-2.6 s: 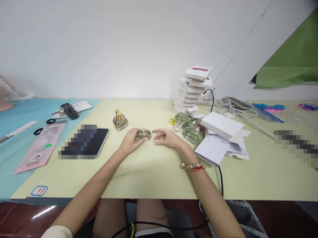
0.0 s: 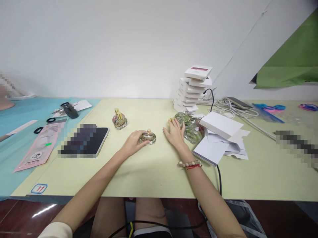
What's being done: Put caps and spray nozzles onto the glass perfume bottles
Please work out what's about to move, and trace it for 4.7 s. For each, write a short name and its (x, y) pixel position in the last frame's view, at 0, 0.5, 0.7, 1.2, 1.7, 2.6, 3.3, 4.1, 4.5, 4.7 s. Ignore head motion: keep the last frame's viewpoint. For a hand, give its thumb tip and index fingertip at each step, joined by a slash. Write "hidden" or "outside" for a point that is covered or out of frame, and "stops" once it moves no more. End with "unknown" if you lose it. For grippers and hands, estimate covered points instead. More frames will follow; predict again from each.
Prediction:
gold bottle cap: (171, 120) (164, 125) (164, 125) (162, 123) (155, 124) (149, 128) (148, 132) stops
left hand: (149, 142)/(147, 133) (146, 138)/(150, 127) (146, 139)/(152, 129) (147, 138)/(151, 129) (149, 137)/(150, 126) (151, 136)/(148, 127) (151, 137)/(148, 130) (152, 137)/(150, 131) stops
right hand: (165, 128)/(168, 121) (162, 128)/(162, 121) (164, 127)/(162, 123) (164, 121)/(163, 117) (159, 124)/(157, 119) (154, 128)/(151, 125) (152, 132)/(149, 128) stops

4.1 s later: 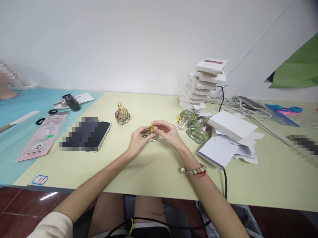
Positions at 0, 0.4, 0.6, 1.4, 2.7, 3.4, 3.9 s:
oval glass perfume bottle, brownish-green: (151, 135) (152, 136) (152, 136) (150, 134) (125, 119) stops
gold bottle cap: (153, 128) (153, 129) (153, 129) (152, 126) (126, 112) stops
left hand: (156, 135)/(154, 128) (156, 135)/(155, 128) (156, 135)/(155, 128) (154, 137)/(152, 127) (131, 122)/(118, 110) (138, 128)/(139, 122) (139, 128)/(140, 122)
right hand: (155, 130)/(152, 125) (156, 128)/(152, 125) (155, 128)/(152, 125) (154, 129)/(151, 122) (165, 126)/(160, 124) (189, 123)/(192, 111) (190, 126)/(193, 113)

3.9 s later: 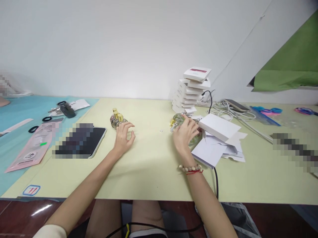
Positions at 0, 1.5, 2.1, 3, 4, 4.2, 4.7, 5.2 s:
oval glass perfume bottle, light green: (193, 137) (157, 132) (146, 135) (144, 135) (145, 136) stops
silver spray nozzle: hidden hidden hidden hidden (159, 128) (153, 125) (148, 129) (147, 130)
left hand: (133, 133)/(134, 127) (138, 136)/(140, 131) (141, 139)/(140, 135) (139, 137)/(140, 131) (142, 138)/(142, 132) stops
right hand: (181, 128)/(183, 117) (157, 135)/(158, 122) (156, 138)/(149, 129) (161, 133)/(165, 127) (159, 128)/(158, 126) (154, 126)/(152, 124) (150, 131)/(147, 128) (149, 132)/(147, 129)

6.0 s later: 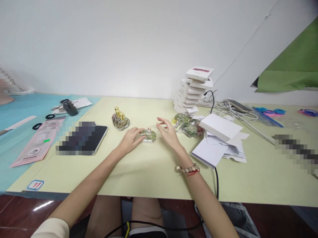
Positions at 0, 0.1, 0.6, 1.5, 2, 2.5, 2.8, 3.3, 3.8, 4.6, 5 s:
silver spray nozzle: (149, 130) (150, 129) (150, 129) (165, 131) (171, 130) (170, 130) (169, 130) (165, 128) (155, 125) (151, 127) (151, 128)
right hand: (157, 126)/(158, 119) (162, 127)/(165, 119) (152, 128)/(149, 123) (163, 132)/(163, 130) (171, 133)/(170, 126) (167, 134)/(170, 127) (165, 134)/(166, 126) (166, 132)/(162, 125) (157, 126)/(154, 123) (153, 129)/(151, 127) (152, 130)/(150, 128)

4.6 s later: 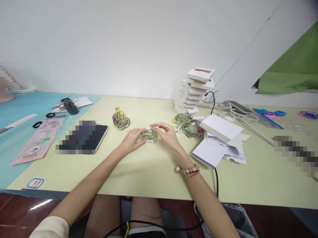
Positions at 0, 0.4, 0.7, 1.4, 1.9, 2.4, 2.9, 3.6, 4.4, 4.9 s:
right hand: (153, 129)/(151, 126) (153, 130)/(151, 127) (152, 131)/(151, 129) (152, 131)/(151, 128) (152, 131)/(150, 127) (152, 131)/(150, 125) (168, 127)/(171, 121) (169, 130)/(170, 122) (169, 127)/(166, 123) (165, 126)/(162, 122)

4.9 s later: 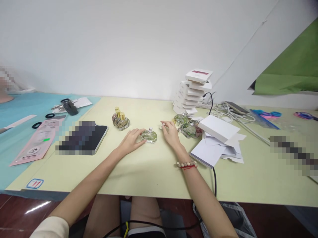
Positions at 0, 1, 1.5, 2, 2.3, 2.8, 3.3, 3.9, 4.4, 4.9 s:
oval glass perfume bottle, light green: (149, 137) (149, 136) (149, 136) (149, 136) (144, 136) (131, 129) (127, 127) stops
silver bottle cap: (162, 126) (150, 128) (151, 129) (151, 130) (146, 129) (131, 123) (126, 121) stops
oval glass perfume bottle, dark green: hidden (189, 130) (189, 130) (189, 130) (189, 130) (189, 130) (189, 130) (188, 128) (183, 125) (169, 122)
left hand: (146, 141)/(147, 131) (146, 141)/(147, 131) (146, 141)/(147, 131) (147, 142)/(147, 131) (143, 137)/(140, 133) (131, 132)/(126, 130) (131, 127)/(113, 114) (124, 125)/(115, 116) (138, 138)/(139, 139) (139, 138)/(140, 138)
right hand: (164, 126)/(161, 122) (154, 128)/(151, 124) (152, 131)/(150, 127) (150, 133)/(149, 129) (151, 133)/(155, 118) (156, 127)/(159, 119) (155, 128)/(158, 120) (179, 127)/(184, 118) (182, 128)/(186, 118) (169, 125)/(176, 112)

